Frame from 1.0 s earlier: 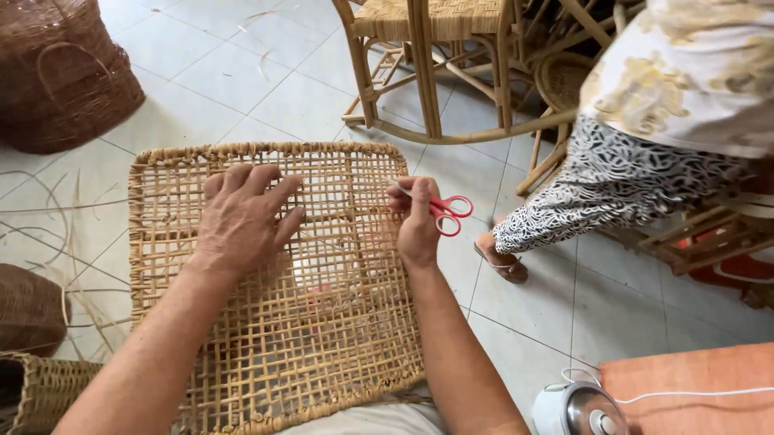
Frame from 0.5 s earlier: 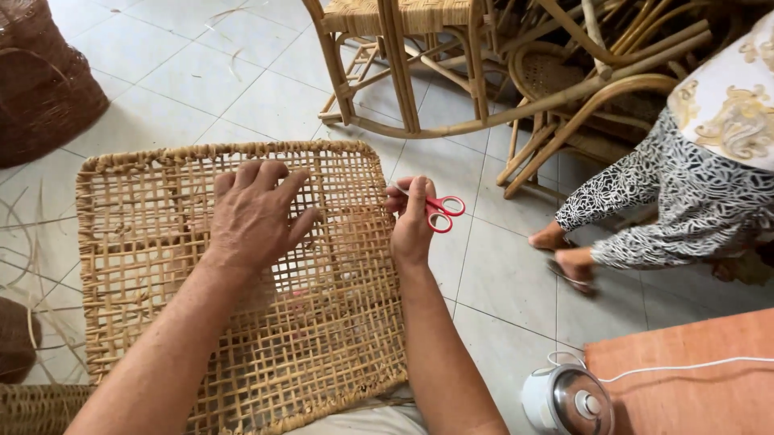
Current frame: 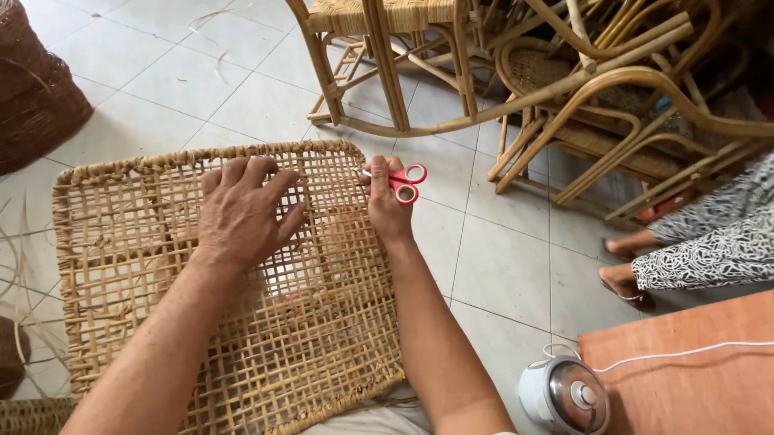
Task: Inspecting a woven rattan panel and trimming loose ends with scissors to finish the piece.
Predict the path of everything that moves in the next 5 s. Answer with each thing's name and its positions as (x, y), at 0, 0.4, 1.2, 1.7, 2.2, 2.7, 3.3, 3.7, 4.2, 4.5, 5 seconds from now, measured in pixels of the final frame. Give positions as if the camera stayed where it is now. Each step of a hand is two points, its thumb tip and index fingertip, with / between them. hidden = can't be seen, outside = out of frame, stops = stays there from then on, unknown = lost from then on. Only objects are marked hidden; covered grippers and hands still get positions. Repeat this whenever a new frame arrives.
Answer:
red-handled scissors: (398, 181) (394, 181) (394, 188) (348, 185) (350, 185) (351, 190) (343, 189) (347, 188) (302, 188) (297, 192) (298, 186)
woven rattan panel: (230, 288) (232, 287) (239, 293) (243, 297) (246, 299) (245, 297) (247, 299) (252, 295) (255, 295) stops
left hand: (302, 201)/(289, 180) (322, 192)/(306, 177) (308, 202)/(288, 175) (276, 205)/(251, 186) (279, 205)/(261, 187) (278, 206)/(257, 184) (278, 205)/(258, 187) (259, 214)/(231, 187) (230, 221)/(209, 200) stops
right hand: (378, 156)/(365, 171) (368, 158)/(361, 172) (370, 162)/(362, 175) (316, 161)/(310, 176) (315, 163)/(312, 180) (317, 165)/(311, 182) (305, 169)/(304, 185) (312, 165)/(306, 179) (256, 170)/(258, 185) (253, 177)/(260, 194) (250, 172)/(256, 189)

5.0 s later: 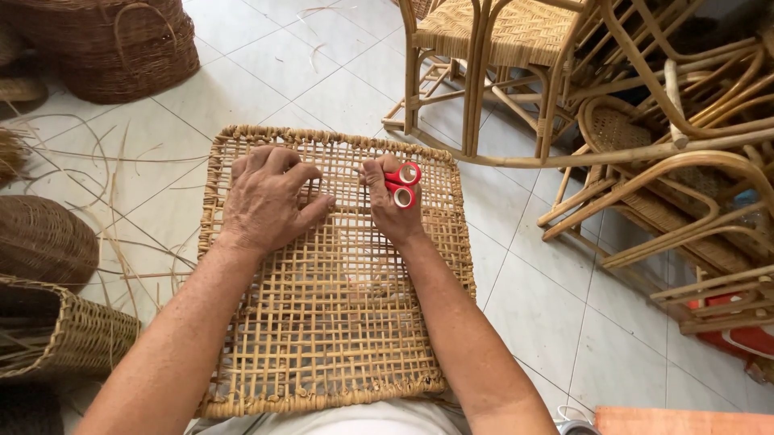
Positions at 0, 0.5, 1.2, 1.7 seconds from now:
red-handled scissors: (398, 182) (406, 182) (384, 180) (380, 176)
left hand: (327, 196)/(314, 178) (326, 189)/(306, 168) (311, 186)/(288, 168) (309, 189)/(297, 168)
right hand: (362, 160)/(360, 176) (375, 156)/(367, 175) (352, 152)/(345, 168) (349, 153)/(347, 171)

